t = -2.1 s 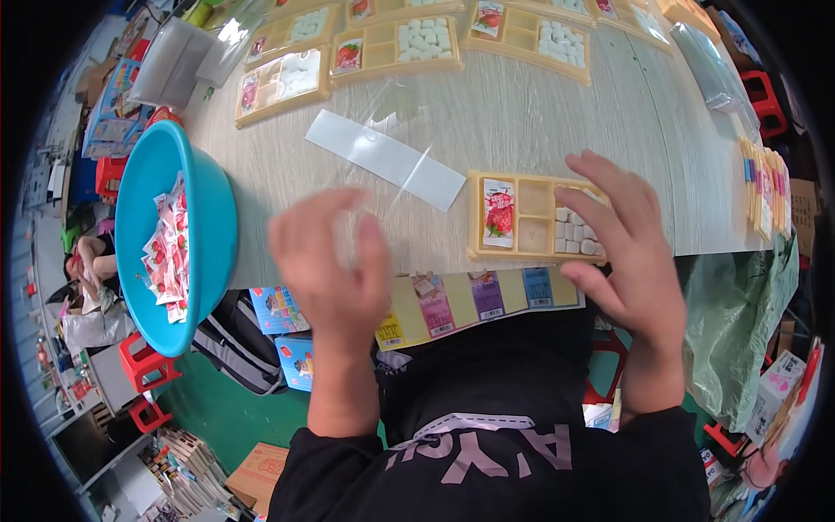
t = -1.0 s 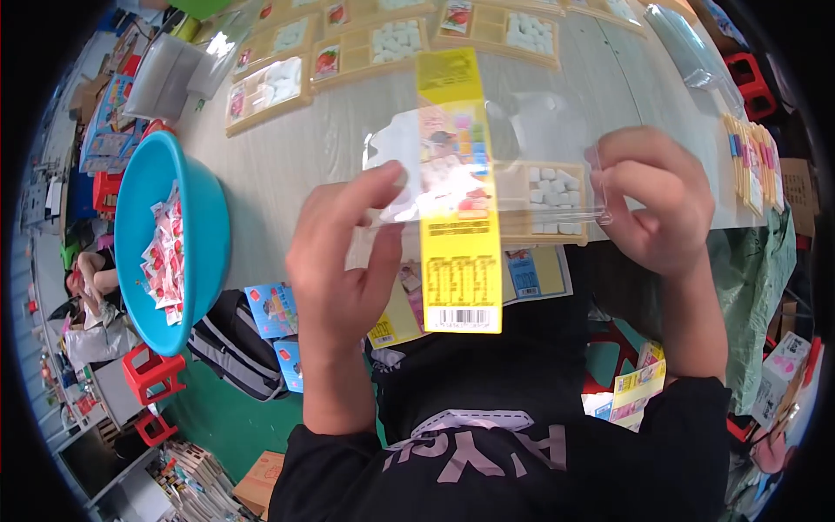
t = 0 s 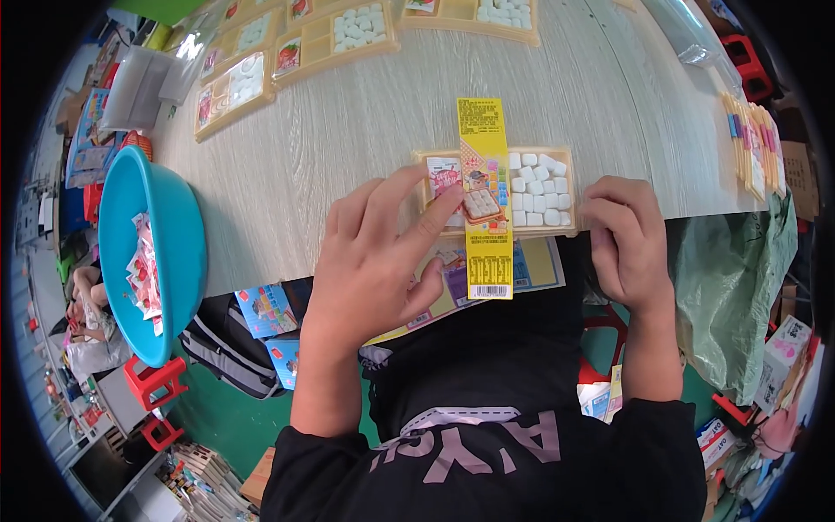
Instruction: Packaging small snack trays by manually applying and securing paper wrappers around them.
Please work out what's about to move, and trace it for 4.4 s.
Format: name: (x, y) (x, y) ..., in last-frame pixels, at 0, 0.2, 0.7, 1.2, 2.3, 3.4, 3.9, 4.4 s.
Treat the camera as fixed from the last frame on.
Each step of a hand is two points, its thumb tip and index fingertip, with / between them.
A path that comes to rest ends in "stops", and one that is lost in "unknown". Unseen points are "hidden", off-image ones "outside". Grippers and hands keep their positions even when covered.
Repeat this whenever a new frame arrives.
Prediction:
beige snack tray with white candies: (496, 192) (502, 198) (503, 214) (496, 237) (509, 361) (486, 338) (442, 327) (433, 321)
clear lid with yellow paper wrapper: (484, 193) (491, 200) (490, 215) (491, 239) (503, 355) (472, 343) (430, 340) (406, 328)
left hand: (418, 257)/(453, 195) (423, 264)/(460, 203) (424, 263)/(454, 213) (429, 270)/(445, 230) (495, 368)/(472, 301) (468, 337)/(424, 281) (416, 333)/(385, 315) (383, 322)/(361, 303)
right hand: (590, 229)/(589, 207) (558, 244)/(569, 201) (551, 261)/(564, 222) (551, 252)/(557, 230) (547, 318)/(560, 299) (489, 335)/(470, 331) (450, 401)/(439, 365) (447, 358)/(436, 333)

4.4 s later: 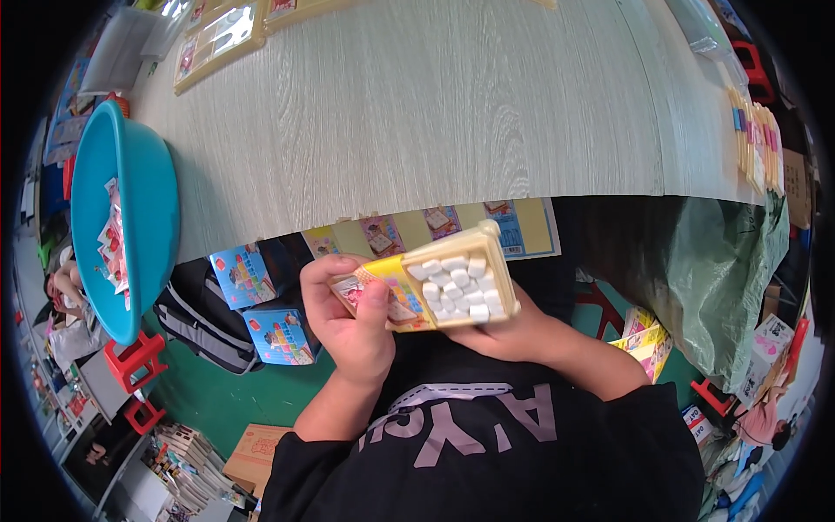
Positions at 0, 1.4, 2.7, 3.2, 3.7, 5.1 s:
beige snack tray with white candies: (428, 286) (500, 297) (773, 155) (773, 144) (772, 138) (773, 147)
clear lid with yellow paper wrapper: (395, 294) (466, 291) (776, 145) (776, 139) (775, 136) hidden
left hand: (374, 285)/(349, 264) (442, 263)/(430, 235) (459, 169)/(458, 124) (457, 169)/(456, 125) (458, 168)/(457, 125) (466, 166)/(466, 128)
right hand: (440, 327)/(428, 300) (540, 373)/(557, 289) (763, 168)/(777, 173) (774, 169)/(765, 156) (775, 156)/(765, 145) (743, 119)/(749, 115)

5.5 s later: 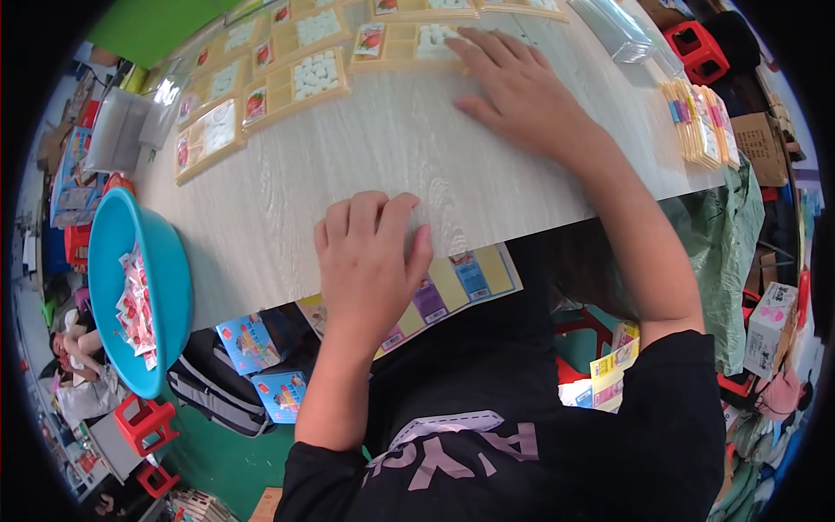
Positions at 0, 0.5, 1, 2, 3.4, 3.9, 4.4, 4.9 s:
beige snack tray with white candies: (412, 44) (425, 73) (433, 109) (432, 129) stops
blue paper wrapper: (468, 274) (468, 274) (468, 274) (401, 310) (398, 315) (462, 335) (577, 354) (436, 153)
yellow backing sheet of wrappers: (424, 295) (424, 295) (418, 300) (379, 323) (375, 327) (387, 326) (412, 302) (412, 302)
purple paper wrapper: (428, 299) (428, 299) (428, 299) (354, 328) (355, 339) (357, 335) (333, 314) (333, 314)
left hand: (416, 232)/(408, 204) (365, 317)/(374, 316) (294, 288)/(295, 281) (296, 295)/(277, 281) (349, 283)/(333, 263) (344, 284)/(331, 262) (368, 340)/(359, 321) (427, 244)/(367, 175)
right hand: (467, 89)/(455, 45) (507, 133)/(485, 89) (514, 150)/(499, 121) (378, 265)/(368, 244) (373, 266)/(364, 242) (511, 331)/(511, 323) (624, 292)/(642, 270) (434, 62)/(390, 40)

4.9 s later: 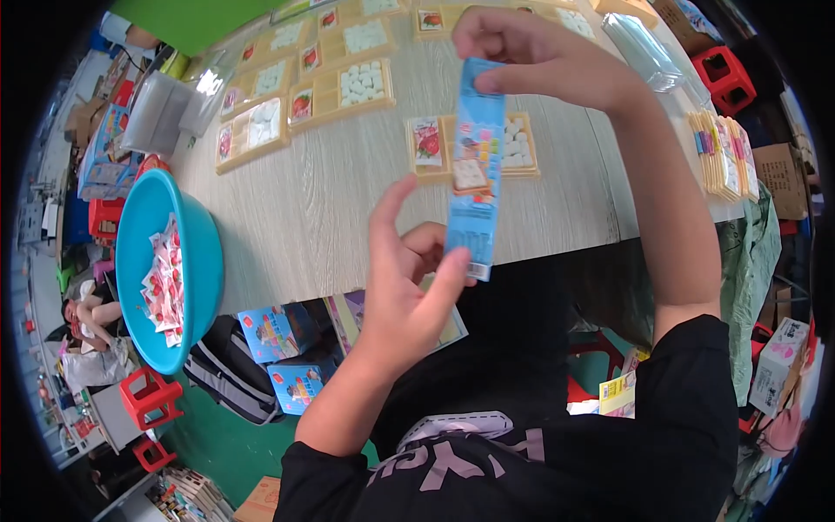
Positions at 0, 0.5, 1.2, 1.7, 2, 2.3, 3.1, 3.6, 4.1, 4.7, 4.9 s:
beige snack tray with white candies: (472, 145) (472, 145) (472, 145) (472, 145) (472, 145) (475, 148) (480, 242) (477, 274) (491, 304) (503, 344) (496, 338)
blue paper wrapper: (476, 170) (467, 142) (466, 142) (465, 143) (466, 143) (464, 144) (470, 244) (468, 278) (482, 306) (502, 344) (496, 332)
left hand: (462, 254)/(411, 184) (469, 223)/(473, 211) (470, 219)/(478, 202) (464, 217)/(472, 205) (465, 213)/(473, 204) (468, 208)/(473, 200) (426, 308)/(453, 310) (446, 283)/(448, 265) (470, 322)/(464, 293) (468, 366)/(451, 335) (459, 363)/(440, 330)
right hand: (483, 85)/(442, 59) (463, 94)/(446, 75) (464, 97)/(452, 79) (462, 101)/(449, 80) (459, 107)/(449, 82) (463, 133)/(446, 83) (480, 226)/(467, 161) (474, 264)/(462, 200) (474, 234)/(470, 214) (464, 338)/(457, 330) (459, 336)/(456, 329)

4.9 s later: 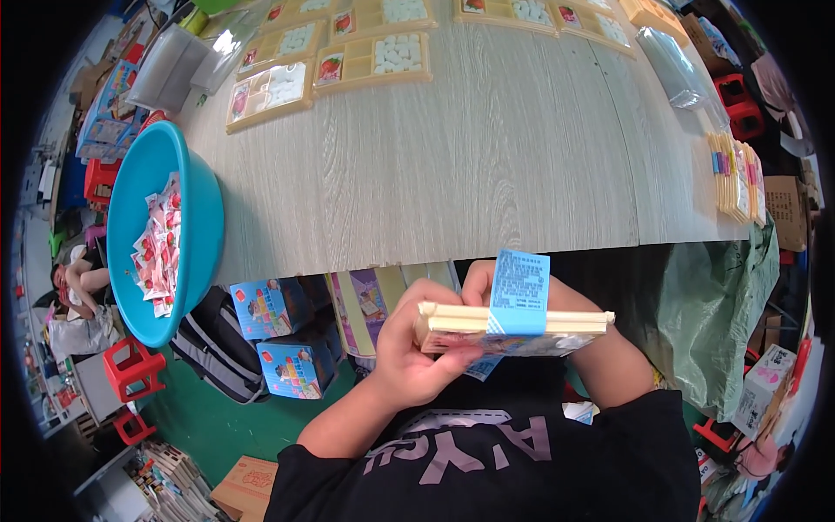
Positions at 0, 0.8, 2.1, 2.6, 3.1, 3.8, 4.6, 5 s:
beige snack tray with white candies: (514, 330) (511, 367) (466, 285) (479, 295) (497, 297) (474, 288) (503, 316) (506, 341)
blue paper wrapper: (515, 324) (520, 368) (447, 295) (457, 298) (477, 299) (452, 290) (475, 312) (476, 332)
left hand: (476, 353)/(459, 317) (476, 381)/(474, 355) (411, 307)/(408, 254) (410, 288)/(401, 252) (437, 287)/(426, 255) (412, 277)/(400, 240) (451, 293)/(444, 261) (455, 302)/(448, 270)
right hand: (484, 325)/(476, 317) (495, 355)/(503, 355) (481, 411)/(462, 371) (468, 335)/(462, 296) (491, 324)/(481, 287) (472, 323)/(466, 289) (551, 286)/(496, 289) (509, 303)/(530, 295)

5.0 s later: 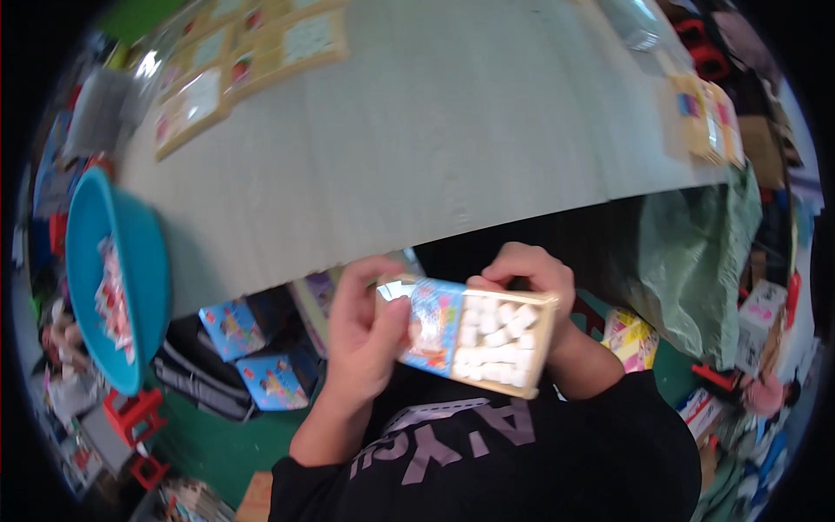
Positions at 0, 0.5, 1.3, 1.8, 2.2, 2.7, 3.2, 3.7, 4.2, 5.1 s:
beige snack tray with white candies: (465, 333) (457, 318) (723, 107) (718, 110) (712, 114) stops
blue paper wrapper: (432, 326) (431, 315) (721, 104) hidden hidden hidden hidden hidden hidden hidden
yellow backing sheet of wrappers: (321, 298) (321, 298) (321, 298) (359, 304) (344, 311) (350, 312) stops
purple paper wrapper: (321, 292) (321, 292) (321, 292) (336, 317) (338, 313) (349, 312) (351, 312) (353, 311) (356, 311) (387, 316)
left hand: (403, 298)/(391, 264) (382, 304)/(374, 262) (434, 318)/(440, 288) (324, 298)/(323, 292) (293, 273)/(280, 256) (302, 271)/(292, 260) (301, 271)/(296, 266) (299, 271)/(294, 267) (291, 271)/(284, 264) (284, 282)/(277, 271)
right hand: (464, 288)/(485, 276) (493, 369)/(486, 307) (727, 130)/(739, 138) (722, 132)/(742, 125) (385, 308)/(366, 287) (326, 268)/(312, 234) (326, 267)/(313, 236) (336, 273)/(320, 253) (335, 269)/(320, 245) (444, 323)/(442, 314)

